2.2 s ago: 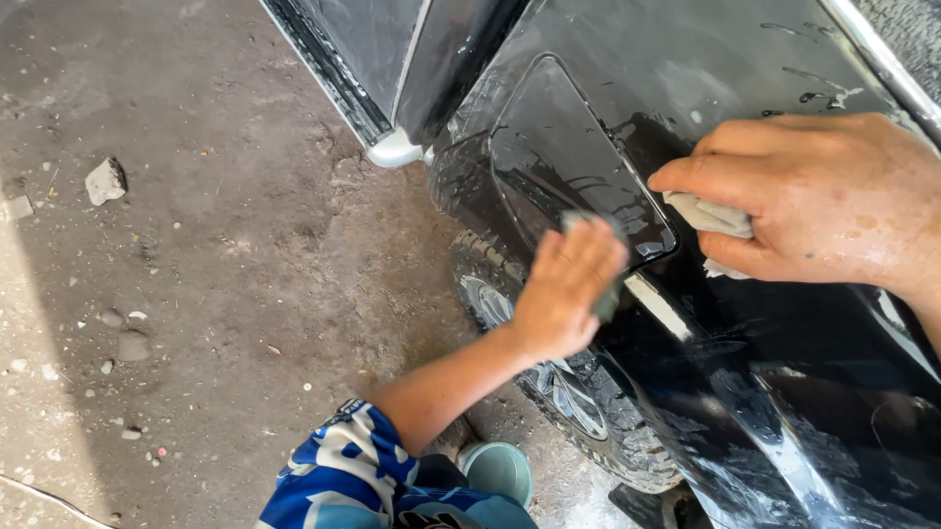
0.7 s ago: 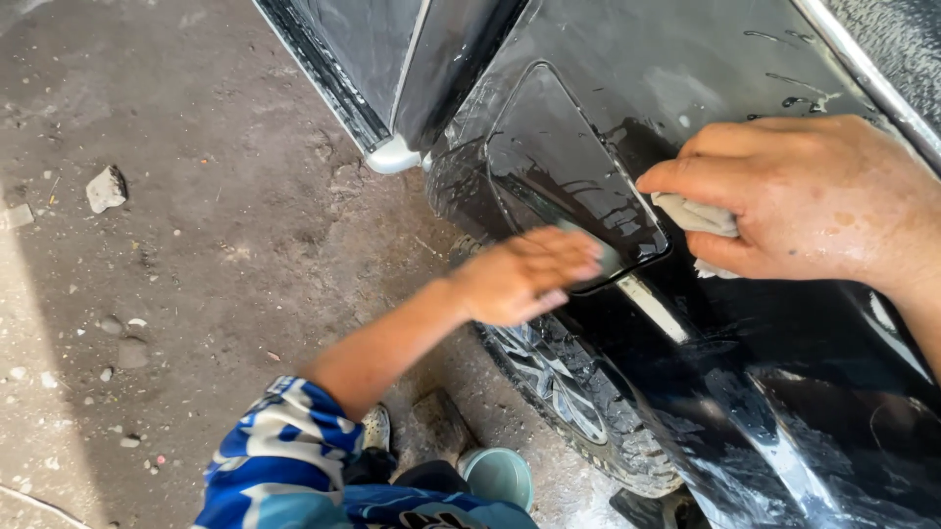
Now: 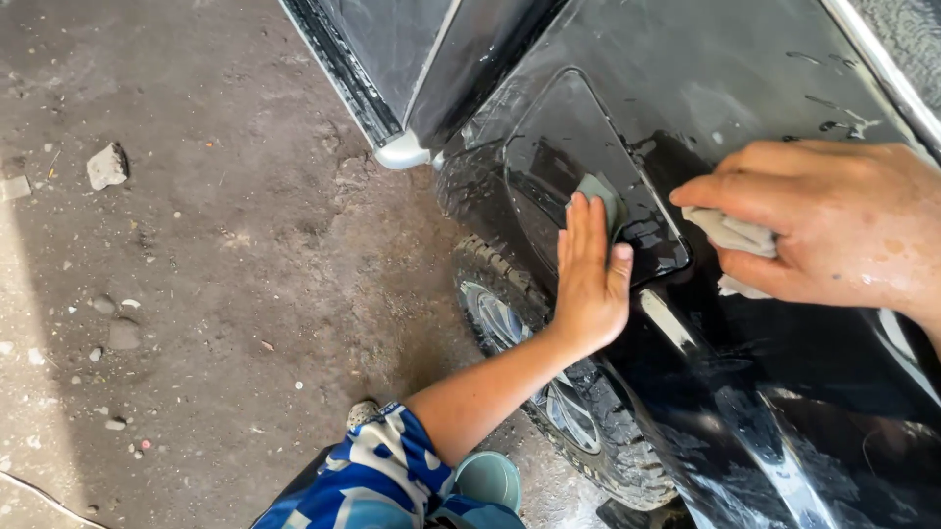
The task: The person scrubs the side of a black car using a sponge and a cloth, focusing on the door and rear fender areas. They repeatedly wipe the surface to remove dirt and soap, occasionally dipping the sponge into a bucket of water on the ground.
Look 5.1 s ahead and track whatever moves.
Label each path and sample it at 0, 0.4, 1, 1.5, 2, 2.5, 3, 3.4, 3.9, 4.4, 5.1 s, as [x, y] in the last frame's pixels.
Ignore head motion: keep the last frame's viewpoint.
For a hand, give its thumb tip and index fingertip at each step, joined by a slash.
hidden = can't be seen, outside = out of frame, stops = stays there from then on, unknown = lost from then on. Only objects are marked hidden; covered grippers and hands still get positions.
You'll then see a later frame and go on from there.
dark grey-green sponge pad: [597, 209] [592, 208] [592, 165] [593, 160] [576, 133] [598, 142] [652, 187] [582, 227] [481, 230] [504, 214] [486, 274]
crumpled beige cloth: [732, 240] [737, 238] [717, 147] [705, 167] [646, 149] [651, 133] [710, 120] [667, 130] [685, 132] [684, 138] [684, 171]
left hand: [602, 222]/[566, 178] [585, 227]/[565, 194] [621, 185]/[568, 136] [637, 165]/[571, 128] [619, 130]/[560, 113] [648, 166]/[583, 132] [665, 251]/[648, 181] [615, 272]/[588, 212] [492, 255]/[489, 220] [521, 240]/[511, 204] [480, 279]/[482, 272]
right hand: [723, 250]/[686, 192] [729, 257]/[689, 193] [700, 237]/[682, 132] [708, 182]/[684, 148] [651, 157]/[670, 135] [667, 140]/[681, 114] [674, 129]/[689, 100] [643, 133]/[664, 106] [651, 139]/[672, 114] [650, 153]/[666, 116] [664, 179]/[672, 139]

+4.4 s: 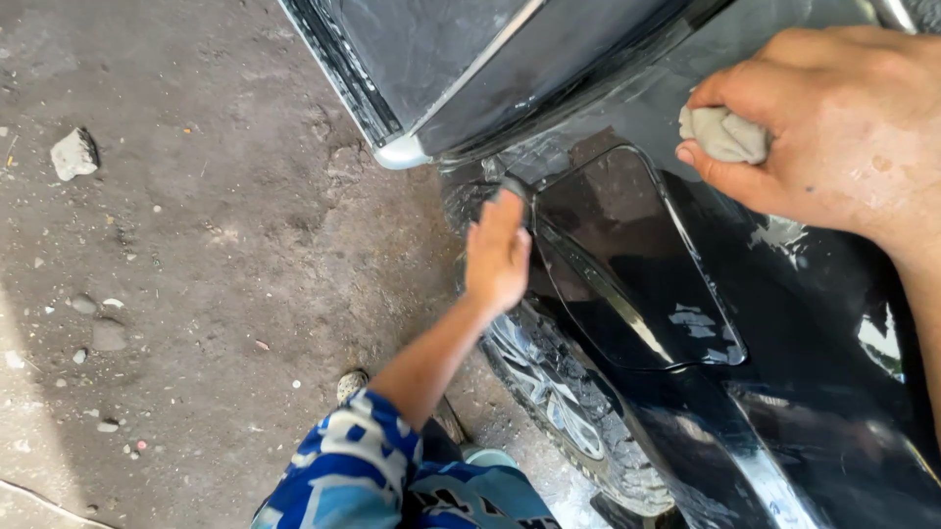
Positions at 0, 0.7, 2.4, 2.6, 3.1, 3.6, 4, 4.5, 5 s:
dark grey-green sponge pad: [512, 206] [490, 266] [434, 381] [442, 393] [490, 380] [480, 334] [483, 359] [599, 475] [587, 456]
crumpled beige cloth: [725, 134] [718, 168] [392, 405] [392, 398] [439, 306] [462, 319] [504, 355] [614, 456] outside
left hand: [529, 233]/[518, 195] [485, 272]/[486, 264] [424, 356]/[425, 368] [439, 370]/[438, 373] [454, 284]/[461, 285] [457, 353]/[463, 323] [494, 374]/[518, 353] [609, 478]/[628, 459] outside
right hand: [685, 149]/[705, 109] [696, 176]/[707, 133] [481, 433]/[461, 408] [460, 431]/[461, 410] [483, 389]/[491, 384] [452, 334]/[471, 339] [484, 344]/[492, 327] [608, 453]/[631, 442] [617, 487]/[624, 477]

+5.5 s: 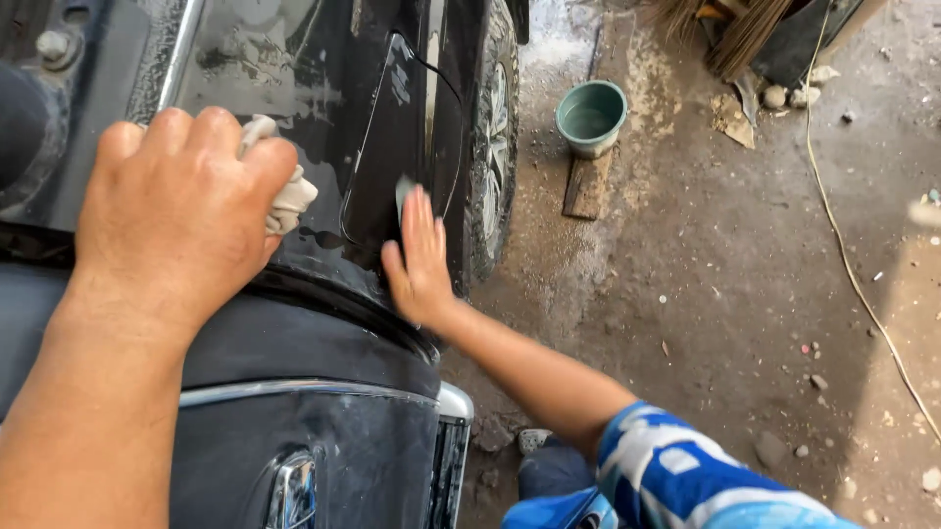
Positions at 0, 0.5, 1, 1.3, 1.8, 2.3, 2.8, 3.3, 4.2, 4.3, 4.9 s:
dark grey-green sponge pad: [407, 206] [411, 189] [450, 89] [449, 157] [465, 110] [478, 136] [459, 197] [481, 198] [432, 262] [449, 239] [469, 203]
crumpled beige cloth: [284, 179] [283, 196] [301, 163] [303, 161] [307, 163] [313, 143] [317, 139] [315, 163] [300, 157] [310, 165] [339, 144]
left hand: [254, 198]/[260, 179] [256, 212]/[257, 191] [296, 203]/[269, 151] [303, 207]/[276, 155] [309, 207]/[281, 157] [318, 196]/[283, 149] [322, 188]/[287, 134] [314, 199]/[282, 143] [309, 204]/[279, 144] [312, 207]/[283, 148] [334, 190]/[307, 134]
right hand: [388, 240]/[410, 188] [398, 244]/[415, 189] [421, 146]/[443, 98] [429, 183]/[454, 140] [444, 153]/[466, 116] [457, 185]/[476, 151] [436, 238]/[460, 202] [464, 197]/[482, 166] [422, 278]/[445, 241] [430, 257]/[452, 221] [443, 241]/[467, 207]

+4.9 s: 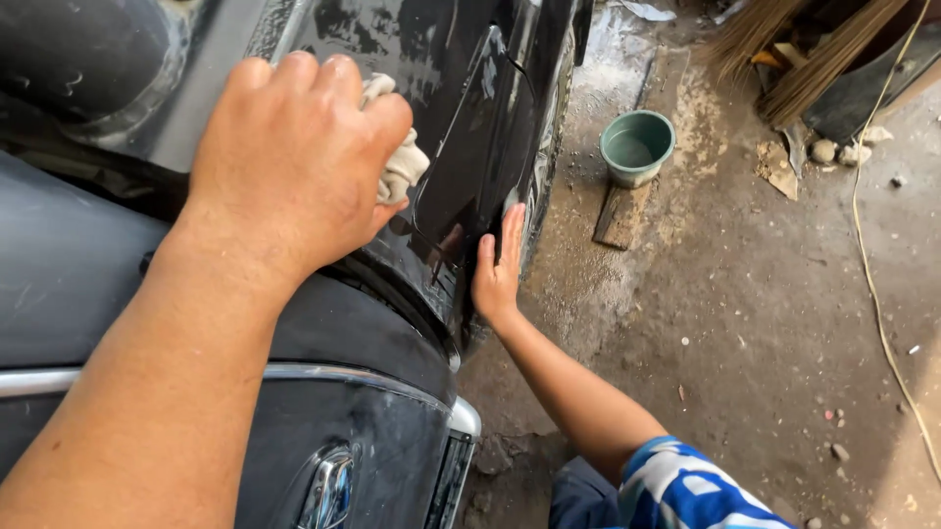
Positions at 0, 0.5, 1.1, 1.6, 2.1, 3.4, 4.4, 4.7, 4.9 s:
dark grey-green sponge pad: [509, 216] [495, 238] [468, 285] [486, 269] [489, 248] [482, 291] [484, 260] [467, 299] [489, 245]
right hand: [479, 252]/[507, 219] [466, 281]/[497, 241] [452, 306]/[477, 263] [467, 286]/[490, 248] [462, 279]/[488, 243] [473, 294]/[498, 260] [469, 280]/[491, 243] [458, 309]/[482, 270] [466, 280]/[491, 242]

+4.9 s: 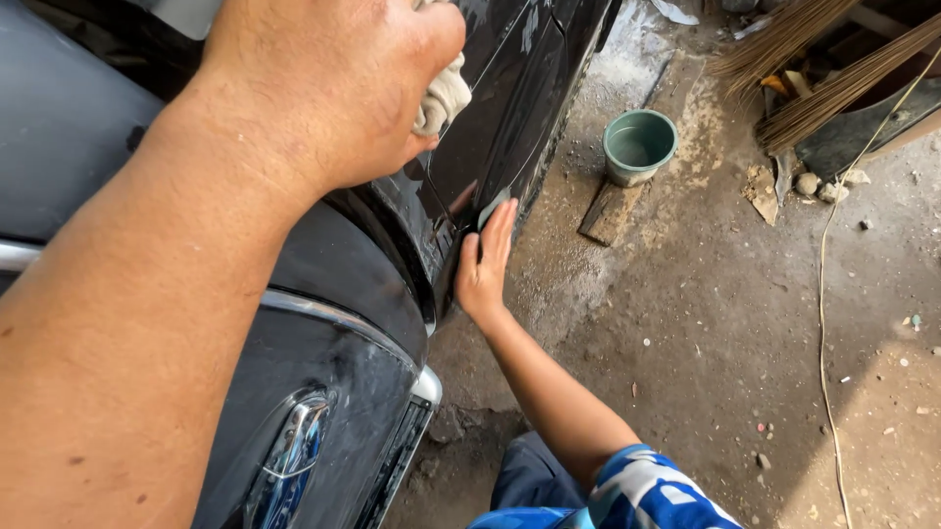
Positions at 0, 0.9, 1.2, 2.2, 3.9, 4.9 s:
dark grey-green sponge pad: [494, 217] [513, 220] [470, 265] [656, 365] [807, 234] [686, 190]
crumpled beige cloth: [443, 85] [449, 92] [443, 101] [450, 60] [754, 249] [575, 185]
left hand: [421, 132]/[422, 63] [426, 147]/[421, 72] [423, 127]/[419, 74] [495, 180]/[461, 94] outside [596, 188]/[580, 182]
right hand: [463, 249]/[497, 214] [480, 246]/[515, 218] [447, 285]/[478, 248] [652, 371]/[614, 374] [805, 239]/[767, 241] [689, 185]/[673, 200]

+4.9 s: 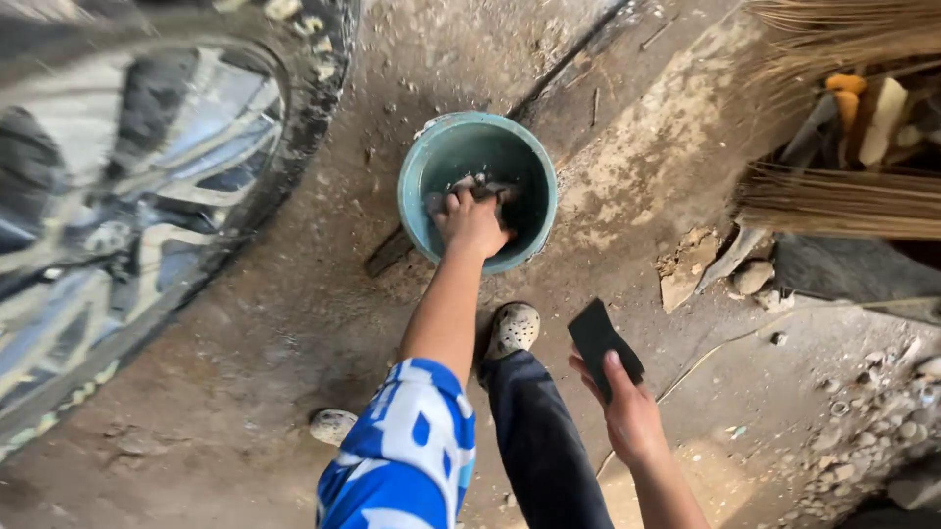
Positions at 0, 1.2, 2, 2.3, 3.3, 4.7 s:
dark grey-green sponge pad: [604, 348] [228, 496] [326, 507] [315, 493] [359, 476] outside
crumpled beige cloth: [479, 198] outside [58, 481] outside outside hidden
left hand: [506, 224]/[494, 192] outside outside outside outside unknown
right hand: [608, 352]/[582, 341] [219, 501]/[221, 488] [324, 508]/[313, 488] [307, 506]/[303, 484] [356, 490]/[354, 464] outside

